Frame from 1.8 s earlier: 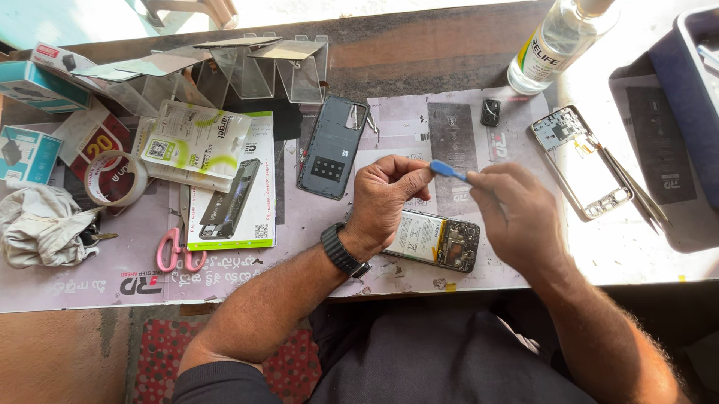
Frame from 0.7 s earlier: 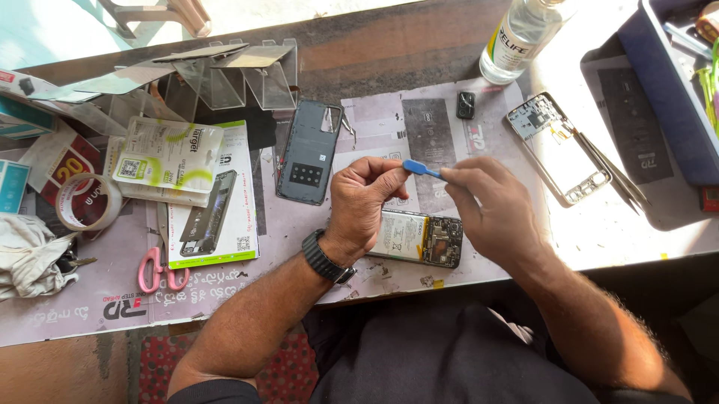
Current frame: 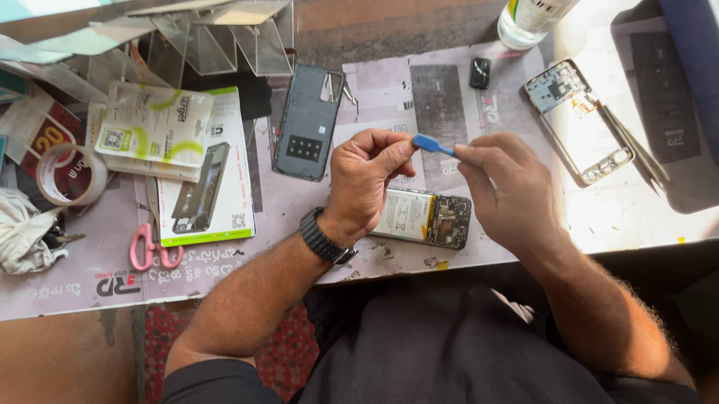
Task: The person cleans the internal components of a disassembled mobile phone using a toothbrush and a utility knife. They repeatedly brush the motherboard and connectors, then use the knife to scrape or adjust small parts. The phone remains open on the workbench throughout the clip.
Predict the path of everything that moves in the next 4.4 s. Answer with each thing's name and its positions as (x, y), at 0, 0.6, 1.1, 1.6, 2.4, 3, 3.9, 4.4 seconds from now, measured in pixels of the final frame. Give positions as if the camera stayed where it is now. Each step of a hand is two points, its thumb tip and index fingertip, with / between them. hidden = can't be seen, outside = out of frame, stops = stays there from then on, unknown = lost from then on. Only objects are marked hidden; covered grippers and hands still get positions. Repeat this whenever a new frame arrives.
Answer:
blue toothbrush: (447, 150) (453, 150) (490, 194) (471, 211) (470, 196) (561, 177) (566, 187) (566, 187)
tiny phone component: (413, 144) (419, 142) (430, 160) (435, 163) (430, 158) (430, 158) hidden hidden
left hand: (405, 146)/(406, 141) (411, 144)/(412, 139) (422, 161)/(423, 158) (429, 164)/(431, 162) (427, 156)/(427, 156) (423, 158)/(425, 156) (441, 196)/(444, 186) (446, 207)/(449, 206)
right hand: (465, 162)/(465, 148) (465, 164)/(466, 151) (503, 197)/(501, 190) (490, 201)/(481, 199) (508, 201)/(485, 186) (564, 183)/(563, 169) (514, 190)/(527, 176) (494, 202)/(508, 184)

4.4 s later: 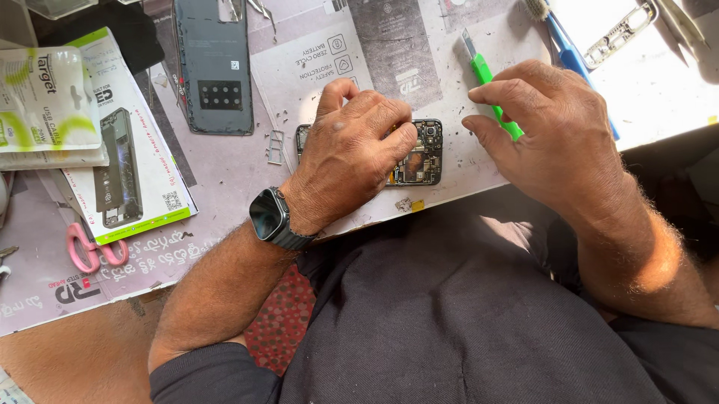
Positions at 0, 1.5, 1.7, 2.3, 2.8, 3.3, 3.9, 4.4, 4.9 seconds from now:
opened phone with exposed battery and motherboard: (388, 155) (384, 158) (379, 160) (375, 163) (380, 165) (379, 159) (382, 156) (379, 153) (376, 150)
left hand: (406, 139)/(409, 138) (377, 190)/(372, 118) (372, 187)/(370, 130) (366, 188)/(366, 133) (355, 187)/(366, 131) (358, 183)/(358, 141) (384, 152)/(363, 110) (375, 118)/(386, 121) (372, 120)/(383, 115)
right hand: (464, 123)/(480, 97) (420, 150)/(428, 134) (402, 152)/(406, 137) (399, 148)/(400, 137) (421, 154)/(428, 125) (424, 162)/(439, 108) (430, 116)/(422, 72) (412, 115)/(419, 83) (392, 120)/(392, 104)

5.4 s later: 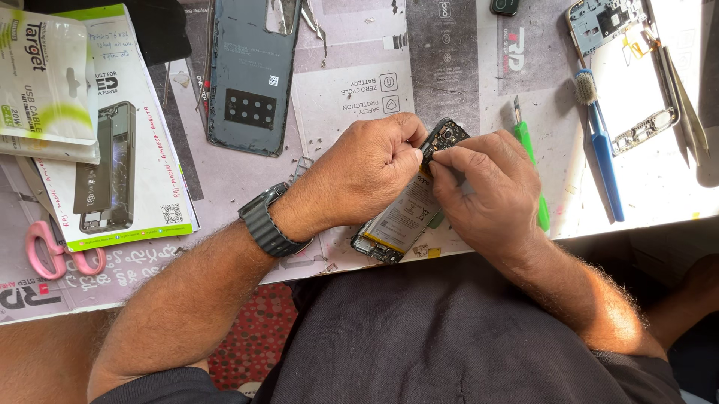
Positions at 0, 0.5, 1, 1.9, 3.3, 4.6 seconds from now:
right hand: (435, 163)/(442, 156) (434, 164)/(442, 158) (429, 165)/(440, 158) (454, 161)/(486, 127) (442, 166)/(453, 151) (436, 170)/(445, 156)

